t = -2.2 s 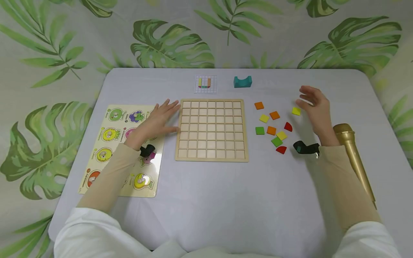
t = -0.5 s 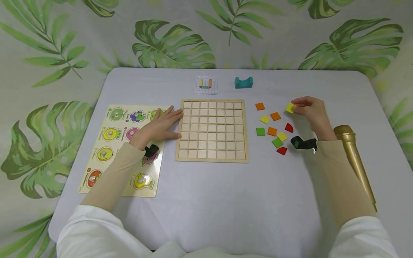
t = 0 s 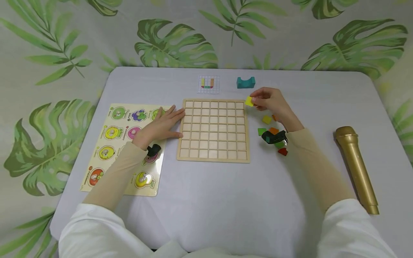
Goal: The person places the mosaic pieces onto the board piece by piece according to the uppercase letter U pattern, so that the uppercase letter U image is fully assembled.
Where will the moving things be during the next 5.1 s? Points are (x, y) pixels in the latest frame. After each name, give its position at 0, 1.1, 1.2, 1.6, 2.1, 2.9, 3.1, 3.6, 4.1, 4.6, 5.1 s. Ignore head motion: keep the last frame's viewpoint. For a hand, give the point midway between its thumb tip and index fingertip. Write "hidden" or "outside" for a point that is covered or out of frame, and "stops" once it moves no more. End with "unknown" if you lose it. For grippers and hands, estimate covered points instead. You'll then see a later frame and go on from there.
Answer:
yellow square tile: (249, 102) (198, 111) stops
yellow square tile: (267, 119) (267, 119) (267, 119) (267, 119) (267, 119) (267, 119) (267, 119) (266, 120) (264, 119) (246, 116) (212, 114)
right hand: (253, 99) (201, 109) (201, 109) (200, 110) (227, 103) (273, 107) (271, 112) (269, 118) (266, 117) (247, 114) (215, 112)

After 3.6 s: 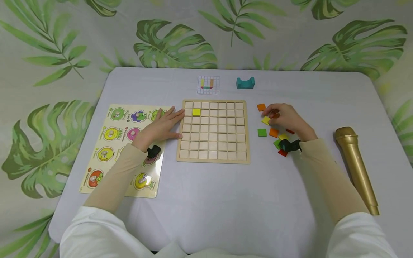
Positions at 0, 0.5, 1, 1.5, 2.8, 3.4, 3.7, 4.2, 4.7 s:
yellow square tile: (266, 120) (264, 120) (245, 117) (211, 114) (196, 120) stops
right hand: (268, 119) (266, 118) (246, 114) (215, 113) (202, 116) (246, 111) (267, 116) (280, 117) (281, 121)

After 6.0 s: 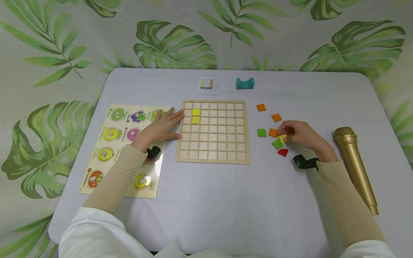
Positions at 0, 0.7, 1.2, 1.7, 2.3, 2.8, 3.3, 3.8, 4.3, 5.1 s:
yellow square tile: (283, 138) (283, 138) (274, 131) (234, 121) (194, 128) stops
right hand: (284, 136) (284, 137) (275, 130) (236, 119) (198, 125) (199, 124) (233, 118) (270, 119) (287, 121) (290, 129)

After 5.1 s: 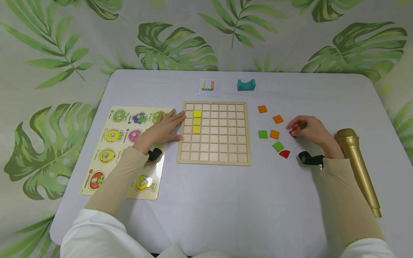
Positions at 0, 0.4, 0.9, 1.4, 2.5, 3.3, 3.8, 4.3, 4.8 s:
red quarter-circle tile: (293, 132) (286, 126) (249, 130) (219, 131) (196, 138) stops
right hand: (291, 130) (283, 125) (250, 127) (223, 130) (200, 135) (204, 134) (202, 136) (234, 124) (276, 122)

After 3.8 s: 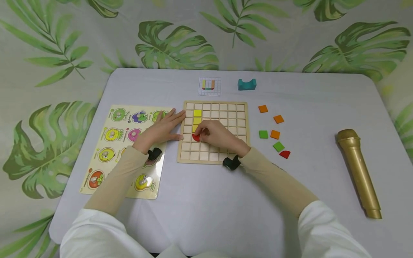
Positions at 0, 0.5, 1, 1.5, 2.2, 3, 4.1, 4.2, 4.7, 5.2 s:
green square tile: (279, 147) (279, 147) (279, 147) (279, 147) (278, 147) (278, 145) (228, 135) (222, 136) (205, 138) (204, 138)
right hand: (202, 136) (235, 123) (277, 122) (283, 127) (280, 143) (281, 143) (231, 132) (225, 133) (208, 135) (208, 136)

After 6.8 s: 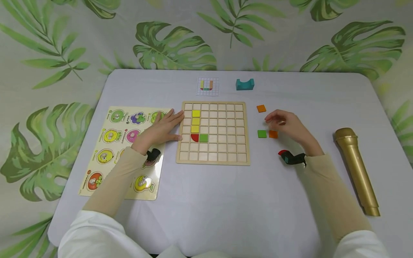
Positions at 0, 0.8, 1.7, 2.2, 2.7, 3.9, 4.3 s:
green square tile: (262, 134) (262, 134) (224, 135) (212, 138) stops
right hand: (269, 123) (265, 133) (226, 133) (216, 135) (221, 133) (283, 149) (282, 152)

